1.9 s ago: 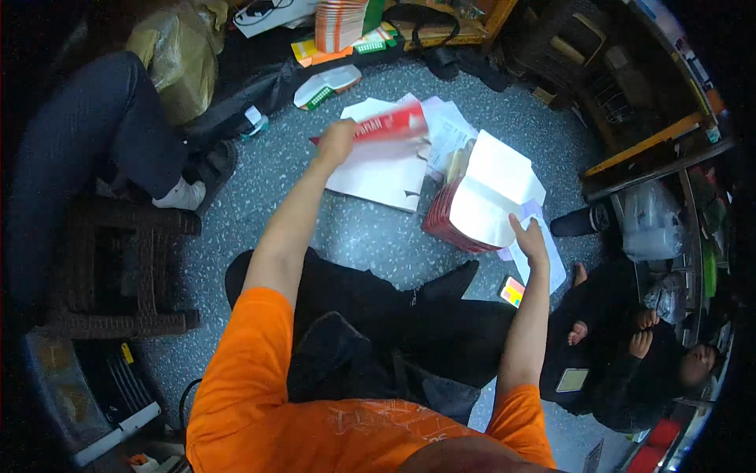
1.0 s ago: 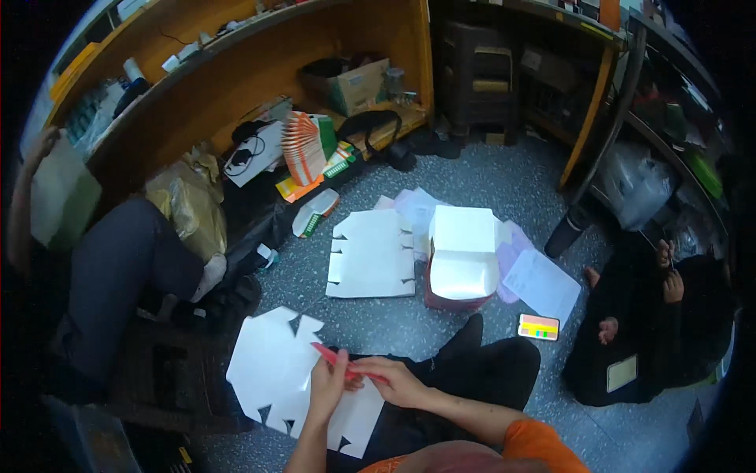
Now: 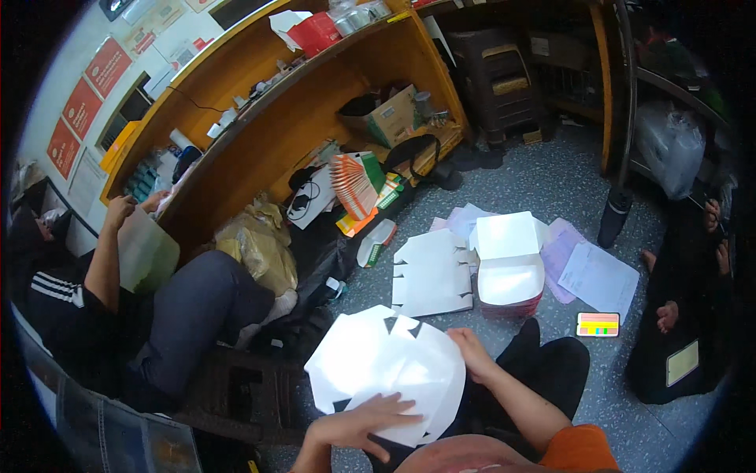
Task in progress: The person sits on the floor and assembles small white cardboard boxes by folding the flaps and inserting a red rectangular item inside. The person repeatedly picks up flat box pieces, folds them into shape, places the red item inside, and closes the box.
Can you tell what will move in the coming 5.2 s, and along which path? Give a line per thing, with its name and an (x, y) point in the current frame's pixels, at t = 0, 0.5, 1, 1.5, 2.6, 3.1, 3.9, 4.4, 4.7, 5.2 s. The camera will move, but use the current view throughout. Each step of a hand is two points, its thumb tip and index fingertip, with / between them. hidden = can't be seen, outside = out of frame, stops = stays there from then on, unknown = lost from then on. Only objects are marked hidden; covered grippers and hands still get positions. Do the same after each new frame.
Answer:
red and white cardboard food box: (387, 369) (396, 360) (404, 364) (430, 350) (406, 337) (418, 357) (411, 360) (411, 361) (440, 357) (439, 375)
left hand: (395, 433)/(413, 410) (399, 366)/(397, 364) (421, 364)/(412, 352) (451, 387)/(431, 355) (369, 377)/(360, 344) (406, 379)/(401, 388) (409, 384)/(397, 394) (392, 351)/(388, 345) (411, 337)/(417, 344) (417, 358)/(410, 344)
right hand: (449, 331)/(445, 335) (427, 372)/(427, 365) (430, 374)/(430, 371) (433, 352)/(433, 345) (447, 339)/(446, 339) (444, 349)/(430, 351) (421, 378)/(415, 369) (443, 357)/(432, 349) (470, 344)/(455, 334) (454, 354)/(451, 327)

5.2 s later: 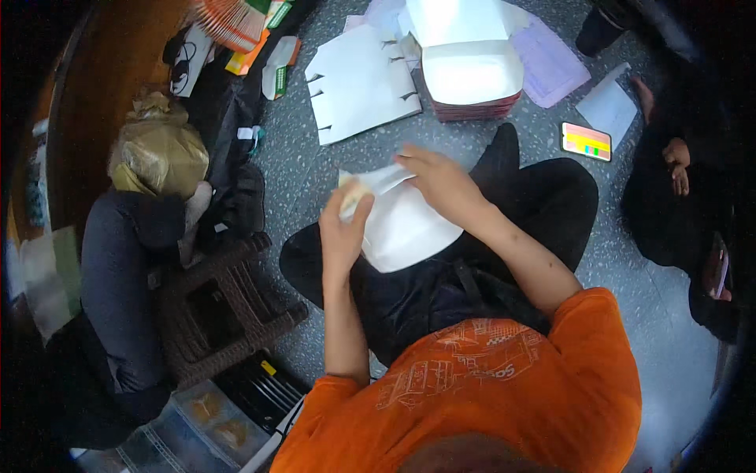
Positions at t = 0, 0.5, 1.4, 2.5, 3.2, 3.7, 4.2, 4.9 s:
red and white cardboard food box: (399, 215) (374, 208) (390, 241) (408, 277) (428, 302) (425, 317) (421, 280) (536, 167)
left hand: (365, 199)/(350, 182) (337, 226)/(328, 196) (319, 222)/(334, 214) (356, 245)/(351, 215) (391, 255)/(393, 253) (390, 267)/(382, 241) (348, 216)/(352, 209) (427, 80)/(408, 85)
right hand: (413, 182)/(400, 146) (409, 151)/(391, 153) (406, 167)/(402, 194) (427, 206)/(412, 185) (456, 235)/(450, 237) (425, 263)/(442, 259) (470, 263)/(455, 242) (547, 252)/(584, 172)

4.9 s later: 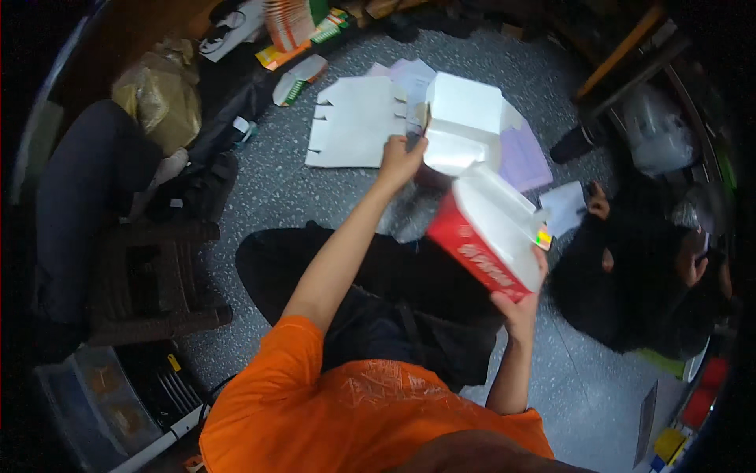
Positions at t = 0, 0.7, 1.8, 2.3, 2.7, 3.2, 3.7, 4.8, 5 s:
red and white cardboard food box: (490, 231) (512, 208) (345, 97) (348, 99) (351, 99) (350, 97) (347, 96) stops
stack of nested red and white boxes: (461, 140) (459, 137) (347, 145) (381, 130) (388, 128) (388, 127) (382, 128) (376, 133) (373, 136)
left hand: (422, 143)/(402, 141) (417, 143)/(418, 139) (304, 124)/(300, 112) (353, 151)/(341, 146) (352, 147)/(340, 144) (351, 144)/(341, 141) (359, 130)/(351, 124) (366, 125)/(354, 120) (366, 125)/(354, 120)
right hand: (487, 296)/(527, 243) (528, 278)/(527, 239) (365, 148)/(365, 104) (360, 157)/(367, 129) (366, 152)/(364, 144) (363, 152)/(362, 147) (365, 148)/(370, 136) (369, 141)/(375, 128) (375, 141)/(373, 132)

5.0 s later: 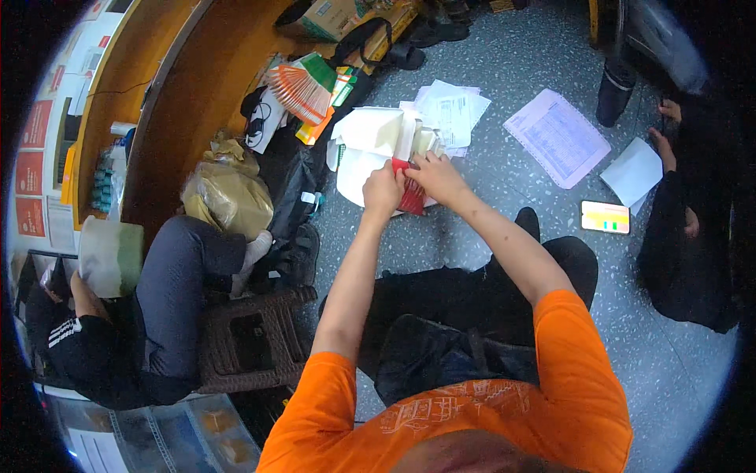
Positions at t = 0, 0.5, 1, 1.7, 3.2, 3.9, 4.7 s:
red and white cardboard food box: (372, 154) (372, 155) (373, 157) (376, 156) (506, 119) (505, 127) (481, 137)
red and white cardboard food box: hidden hidden hidden hidden (394, 170) (383, 153) (343, 331)
stack of nested red and white boxes: (411, 180) (412, 182) (414, 183) (417, 181) (502, 154) (502, 157) (486, 170)
left hand: (402, 172)/(392, 170) (405, 172)/(396, 171) (407, 174)/(398, 172) (414, 181)/(405, 170) (455, 165)/(458, 153) (371, 166)/(370, 168) (371, 299)/(391, 301)
right hand: (418, 183)/(413, 175) (418, 178)/(415, 172) (419, 178)/(416, 173) (419, 184)/(414, 178) (547, 152)/(539, 133) (535, 141)/(563, 155) (394, 318)/(390, 298)

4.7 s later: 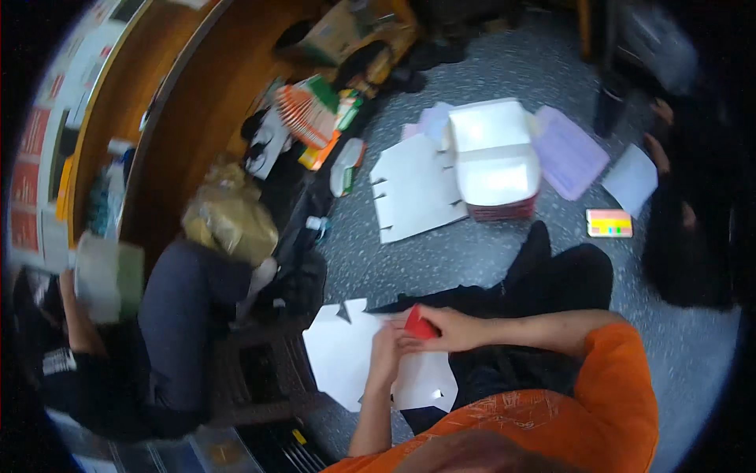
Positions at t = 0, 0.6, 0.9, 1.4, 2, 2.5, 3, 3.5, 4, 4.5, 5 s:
red and white cardboard food box: (372, 357) (396, 343) (389, 327) (400, 305) (414, 302) (413, 290) (415, 300) (421, 284) (425, 270) (430, 283) (453, 290)
left hand: (394, 323)/(413, 324) (393, 319)/(389, 308) (417, 315)/(410, 297) (385, 346)/(386, 332) (416, 314)/(407, 296) (409, 296)/(415, 287) (420, 293)/(420, 290) (424, 283)/(424, 278) (463, 301)/(419, 269) (466, 322)/(434, 289) (466, 347)/(454, 306)
right hand: (421, 340)/(413, 320) (421, 322)/(421, 314) (417, 314)/(423, 302) (422, 278)/(420, 268) (429, 315)/(432, 308) (429, 306)/(430, 303) (438, 288)/(437, 282) (440, 292)/(438, 288) (436, 273)/(428, 268) (432, 301)/(424, 285) (442, 282)/(441, 281)

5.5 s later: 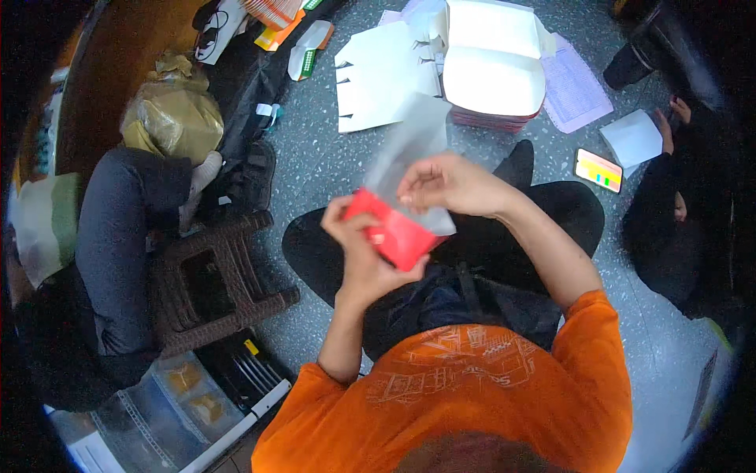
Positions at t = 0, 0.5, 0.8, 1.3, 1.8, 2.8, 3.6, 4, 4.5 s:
red and white cardboard food box: (405, 195) (368, 162) (392, 178) (392, 195) (390, 198) (395, 132) (393, 210) (417, 247) (418, 268)
left hand: (419, 253)/(370, 218) (343, 230)/(305, 194) (385, 232)/(380, 231) (390, 226)/(382, 243) (391, 214)/(384, 234) (359, 132)/(380, 142) (364, 205)/(362, 194) (373, 237)/(355, 204) (370, 230)/(382, 221)
right hand: (408, 197)/(405, 192) (423, 164)/(424, 147) (424, 166)/(416, 150) (404, 204)/(392, 182) (404, 205)/(396, 194) (447, 136)/(425, 117) (409, 177)/(400, 146) (446, 211)/(438, 212) (442, 216)/(435, 235)

